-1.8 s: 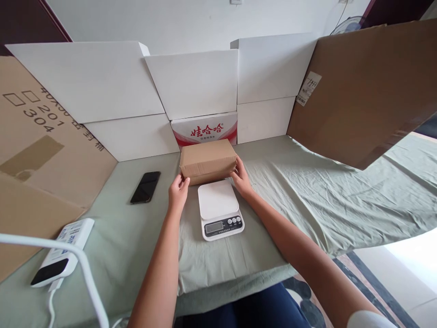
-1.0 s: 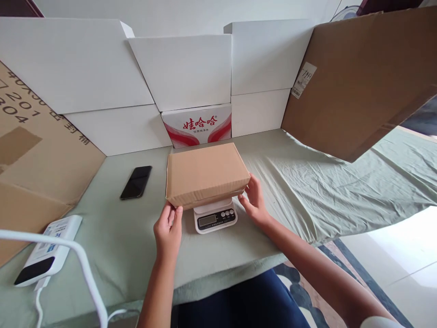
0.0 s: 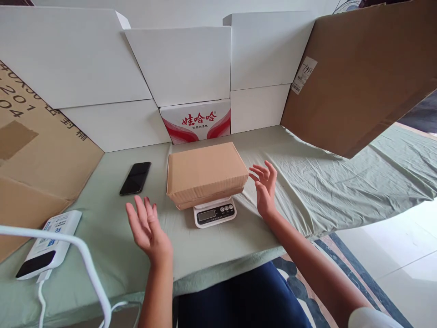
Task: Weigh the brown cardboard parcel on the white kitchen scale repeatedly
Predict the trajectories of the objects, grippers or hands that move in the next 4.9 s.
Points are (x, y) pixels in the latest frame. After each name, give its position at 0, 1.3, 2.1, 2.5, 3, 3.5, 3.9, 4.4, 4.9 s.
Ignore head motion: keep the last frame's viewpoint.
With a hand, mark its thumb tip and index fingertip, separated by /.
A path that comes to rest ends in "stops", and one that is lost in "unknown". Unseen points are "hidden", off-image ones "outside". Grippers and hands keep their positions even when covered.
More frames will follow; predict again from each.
brown cardboard parcel: (207, 174) (206, 169) (202, 152) (202, 153) (202, 153) (202, 153) (203, 146) (207, 164) (209, 173)
left hand: (156, 214)/(128, 202) (183, 201)/(177, 191) (186, 178)/(181, 165) (162, 181)/(151, 169) (180, 175)/(173, 163) (186, 178)/(181, 162) (185, 181)/(176, 163) (186, 200)/(176, 182) (188, 209)/(176, 192)
right hand: (254, 181)/(261, 163) (239, 188)/(244, 163) (222, 162)/(226, 146) (253, 150)/(260, 142) (232, 158)/(233, 147) (224, 165)/(225, 149) (229, 164)/(232, 148) (235, 182)/(239, 163) (240, 190)/(242, 172)

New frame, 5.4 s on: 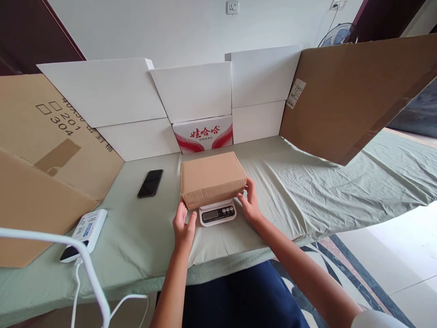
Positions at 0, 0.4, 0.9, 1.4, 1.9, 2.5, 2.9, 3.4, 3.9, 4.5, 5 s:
brown cardboard parcel: (212, 179) (212, 179) (213, 179) (211, 160) (206, 159) (206, 161) (206, 160) (209, 157) (213, 177) stops
left hand: (195, 209)/(186, 195) (195, 209)/(184, 195) (187, 211)/(173, 194) (186, 191)/(181, 176) (189, 186)/(187, 173) (177, 184)/(170, 169) (188, 185)/(188, 168) (190, 187)/(187, 171) (188, 212)/(185, 195) (178, 209)/(166, 191) (188, 210)/(186, 194)
right hand: (239, 192)/(241, 178) (239, 192)/(241, 178) (247, 187)/(246, 176) (236, 172)/(241, 155) (224, 165)/(228, 153) (240, 162)/(244, 152) (229, 166)/(231, 154) (227, 170)/(232, 154) (239, 190)/(242, 172) (248, 183)/(253, 168) (241, 186)/(240, 171)

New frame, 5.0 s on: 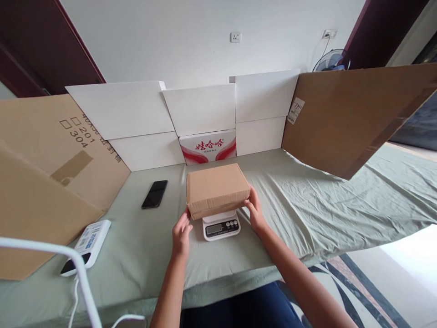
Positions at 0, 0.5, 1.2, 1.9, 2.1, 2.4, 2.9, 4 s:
brown cardboard parcel: (217, 190) (217, 190) (212, 176) (209, 173) stops
left hand: (192, 223)/(190, 206) (188, 222)/(183, 203) (188, 207)/(185, 192) (183, 189)/(180, 180) (171, 191)/(167, 181) (172, 191)/(170, 180) (177, 190)/(177, 180) (187, 188)/(187, 180)
right hand: (245, 199)/(244, 184) (247, 198)/(244, 184) (235, 188)/(238, 172) (236, 173)/(240, 164) (248, 171)/(253, 164) (245, 172)/(248, 165) (242, 172)/(243, 166) (229, 178)/(228, 167)

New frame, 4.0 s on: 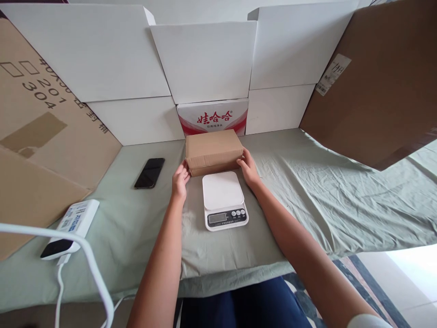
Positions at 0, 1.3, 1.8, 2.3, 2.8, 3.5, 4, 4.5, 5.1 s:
brown cardboard parcel: (214, 152) (225, 173) (223, 175) (223, 175) (224, 176) (224, 176) (224, 177) (222, 176) (219, 150)
left hand: (187, 169)/(187, 159) (185, 214)/(179, 187) (186, 214)/(182, 189) (185, 214)/(180, 188) (177, 210)/(171, 185) (186, 208)/(182, 187) (187, 208)/(184, 188) (184, 209)/(180, 192) (188, 164)/(192, 162)
right hand: (238, 160)/(238, 147) (257, 192)/(261, 171) (256, 192)/(259, 173) (257, 191)/(260, 173) (270, 182)/(275, 168) (265, 182)/(264, 169) (268, 183)/(258, 171) (261, 189)/(256, 172) (241, 159)/(243, 147)

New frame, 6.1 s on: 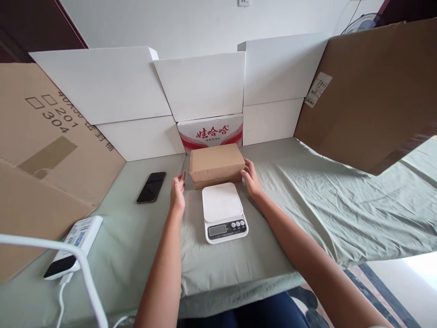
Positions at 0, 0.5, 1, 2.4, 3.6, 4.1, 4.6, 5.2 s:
brown cardboard parcel: (216, 165) (217, 165) (221, 176) (220, 188) (214, 165) stops
left hand: (175, 177)/(183, 174) (186, 177)/(193, 175) (182, 214)/(190, 197) (167, 224)/(172, 206) (188, 178)/(191, 174) (168, 179)/(173, 172) (183, 178)/(186, 173) (188, 176)/(188, 171)
right hand: (242, 170)/(242, 159) (238, 172)/(239, 158) (253, 198)/(255, 174) (273, 194)/(276, 175) (239, 167)/(239, 155) (259, 162)/(263, 153) (247, 167)/(245, 156) (242, 167)/(237, 157)

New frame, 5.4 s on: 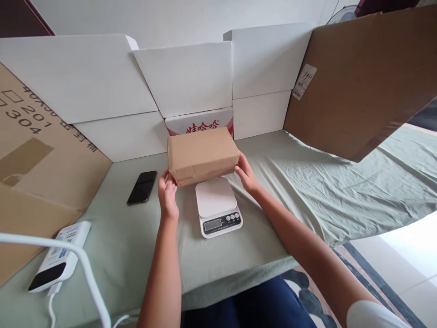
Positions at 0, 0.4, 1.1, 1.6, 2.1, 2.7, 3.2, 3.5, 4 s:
brown cardboard parcel: (203, 156) (210, 180) (210, 181) (210, 181) (209, 182) (211, 182) (213, 182) (213, 176) (207, 156)
left hand: (172, 180)/(169, 170) (172, 218)/(172, 201) (167, 218)/(165, 203) (167, 218)/(166, 202) (172, 220)/(168, 201) (175, 220)/(172, 201) (176, 219)/(172, 200) (176, 211)/(171, 192) (184, 175)/(182, 168)
right hand: (237, 167)/(233, 150) (246, 196)/(244, 175) (260, 178)/(257, 166) (255, 180)/(246, 173) (255, 182)/(244, 174) (254, 184)/(243, 175) (255, 185)/(243, 174) (254, 182)/(245, 166) (231, 160)/(229, 151)

